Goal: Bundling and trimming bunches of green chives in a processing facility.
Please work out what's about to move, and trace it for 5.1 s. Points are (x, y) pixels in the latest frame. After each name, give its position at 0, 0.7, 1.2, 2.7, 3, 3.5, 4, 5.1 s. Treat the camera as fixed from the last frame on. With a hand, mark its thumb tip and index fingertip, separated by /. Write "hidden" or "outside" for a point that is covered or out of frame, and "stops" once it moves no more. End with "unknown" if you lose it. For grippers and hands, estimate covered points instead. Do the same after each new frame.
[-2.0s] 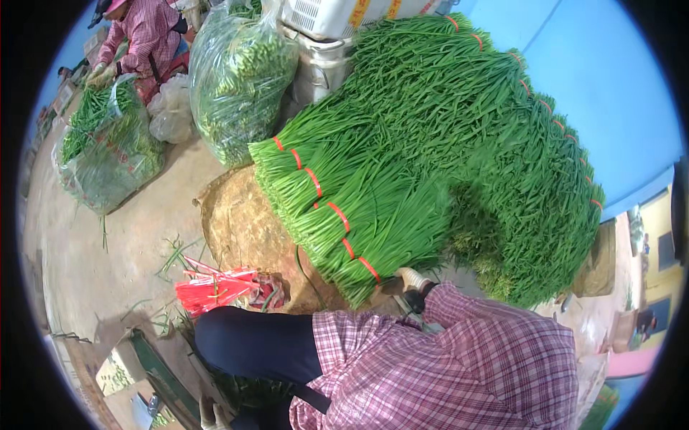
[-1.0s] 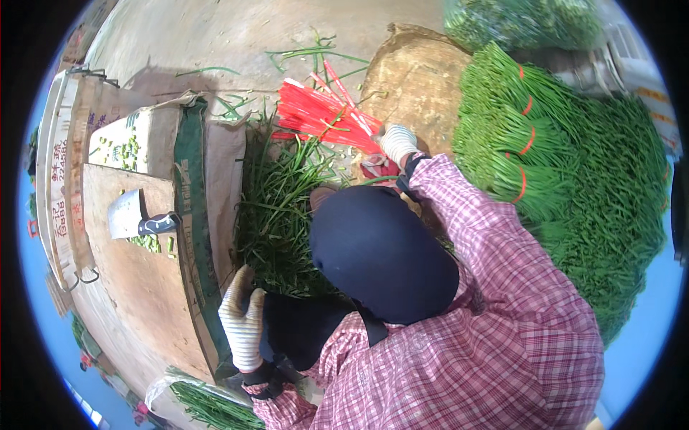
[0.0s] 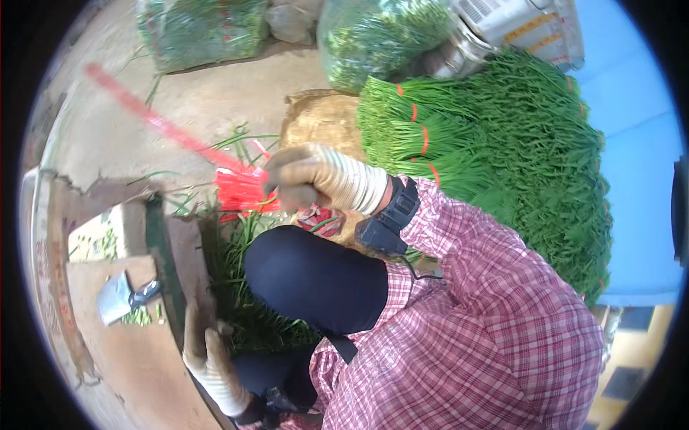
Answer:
red twist tie: (178, 133) (155, 362) (200, 369) (169, 390) (151, 375) (131, 333) (140, 385) (140, 385)
cleaver with dark handle: (123, 298) (123, 298) (105, 241) (93, 251) (108, 350) stops
left hand: (210, 328)/(192, 298) (154, 397)/(140, 376) outside/(174, 415) outside outside (140, 388)/(129, 384) outside outside
right hand: (291, 205)/(275, 197) (120, 297)/(110, 287) (126, 243)/(118, 221) (120, 226)/(106, 228) (101, 304)/(105, 305) (103, 268)/(103, 269) (152, 411)/(148, 417) (230, 376)/(249, 393)

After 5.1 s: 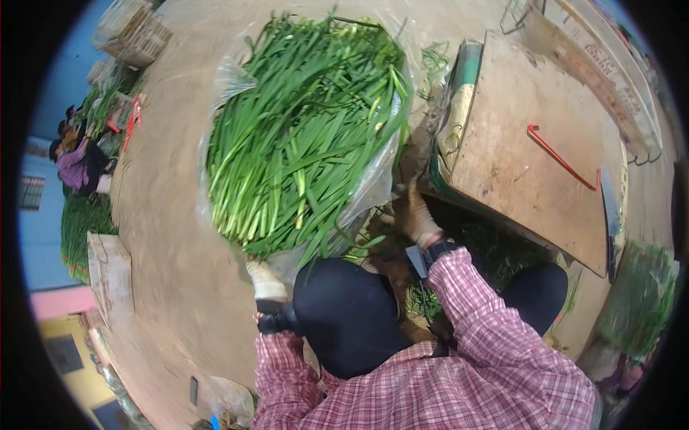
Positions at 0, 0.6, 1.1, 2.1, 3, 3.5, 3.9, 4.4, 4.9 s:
clear plastic bag of loose chives: (305, 140) (310, 149) (295, 175) (295, 183) (278, 200) (270, 203) (246, 185) (248, 192) (248, 195)
left hand: (248, 245)/(276, 226) (238, 267)/(247, 255) (227, 298)/(224, 286) (220, 227)/(206, 203) (239, 295)/(220, 283) (306, 298)/(278, 286) (266, 265)/(250, 246) stops
right hand: (420, 182)/(386, 184) (381, 176)/(358, 192) (361, 211)/(345, 219) (392, 134)/(369, 110) (261, 237)/(216, 237) (256, 244)/(220, 253) (235, 207)/(194, 202) (236, 217)/(183, 214) (237, 245)/(200, 237)

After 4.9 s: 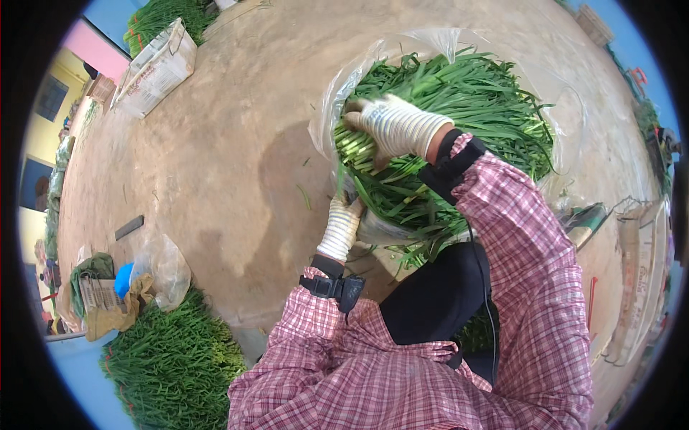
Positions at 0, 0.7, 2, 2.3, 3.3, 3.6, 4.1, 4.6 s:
bunch of green chives: (393, 124) (413, 100) (426, 127) (409, 134) (426, 135) (419, 139) (651, 84) (666, 211)
left hand: (364, 196)/(358, 174) (385, 129)/(357, 93) (376, 134)/(352, 79) (374, 143)/(382, 123) (376, 164)/(377, 123) (415, 185)/(391, 108) (409, 176)/(392, 112) (578, 170)/(543, 14)
right hand: (381, 164)/(347, 119) (392, 123)/(386, 82) (408, 146)/(390, 114) (406, 155)/(388, 125) (407, 160)/(393, 129) (400, 161)/(393, 127) unknown

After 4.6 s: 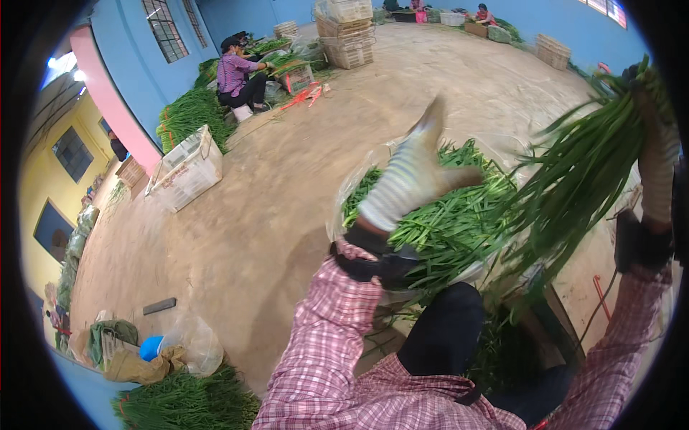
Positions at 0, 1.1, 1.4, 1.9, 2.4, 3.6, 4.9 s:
bunch of green chives: (581, 167) (628, 330) (528, 333) (504, 339) (504, 343) (518, 344) (508, 350)
left hand: (483, 191)/(437, 105) (582, 364)/(624, 301) (491, 338)/(531, 314) (470, 322)/(500, 334) (477, 324)/(500, 338) (484, 331)/(520, 332) (485, 366)/(486, 356)

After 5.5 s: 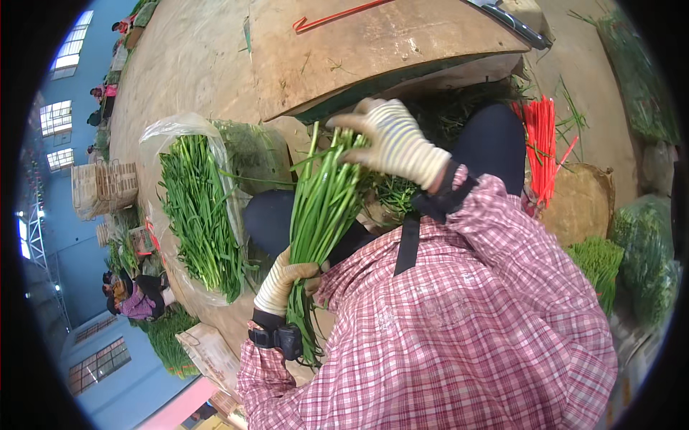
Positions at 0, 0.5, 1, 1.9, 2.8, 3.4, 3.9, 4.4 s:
bunch of green chives: (321, 210) (337, 218) (325, 216) (332, 213) (306, 210) (309, 207) (309, 209) (302, 213)
left hand: (314, 268)/(319, 246) (321, 279)/(325, 254) (315, 274)/(318, 252) (322, 271)/(323, 241) (298, 267)/(303, 246) (301, 265)/(306, 244) (297, 266)/(306, 246) (296, 267)/(302, 249)
right hand: (351, 149)/(347, 125) (364, 165)/(358, 157) (400, 101)/(402, 99) (364, 127)/(369, 130) (379, 112)/(385, 106) (353, 145)/(357, 130) (365, 141)/(361, 136) (360, 121)/(368, 119)

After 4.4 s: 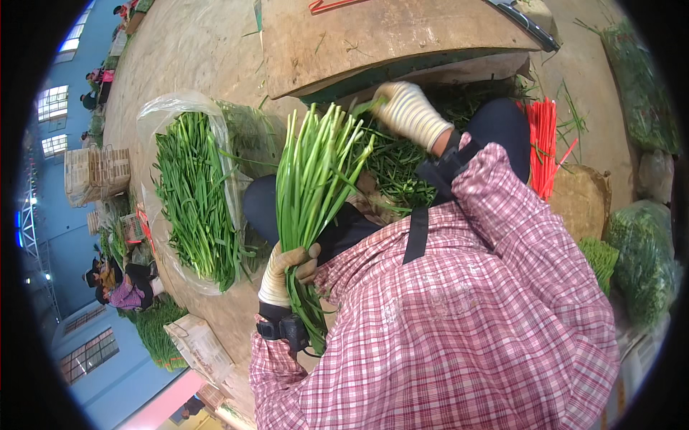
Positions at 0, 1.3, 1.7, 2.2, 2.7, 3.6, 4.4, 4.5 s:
bunch of green chives: (310, 193) (312, 186) (313, 186) (313, 181) (294, 183) (314, 186) (333, 193) (334, 193)
left hand: (302, 251)/(307, 232) (306, 250)/(310, 226) (310, 245)/(315, 224) (309, 240)/(316, 219) (285, 236)/(297, 237) (310, 255)/(315, 234) (329, 260)/(328, 237) (330, 261)/(329, 237)
right hand: (376, 105)/(382, 104) (372, 135)/(373, 138) (395, 109)/(393, 116) (373, 132)/(367, 142) (432, 108)/(431, 109) (403, 91)/(401, 86) (391, 109)/(384, 107) (398, 95)/(389, 92)

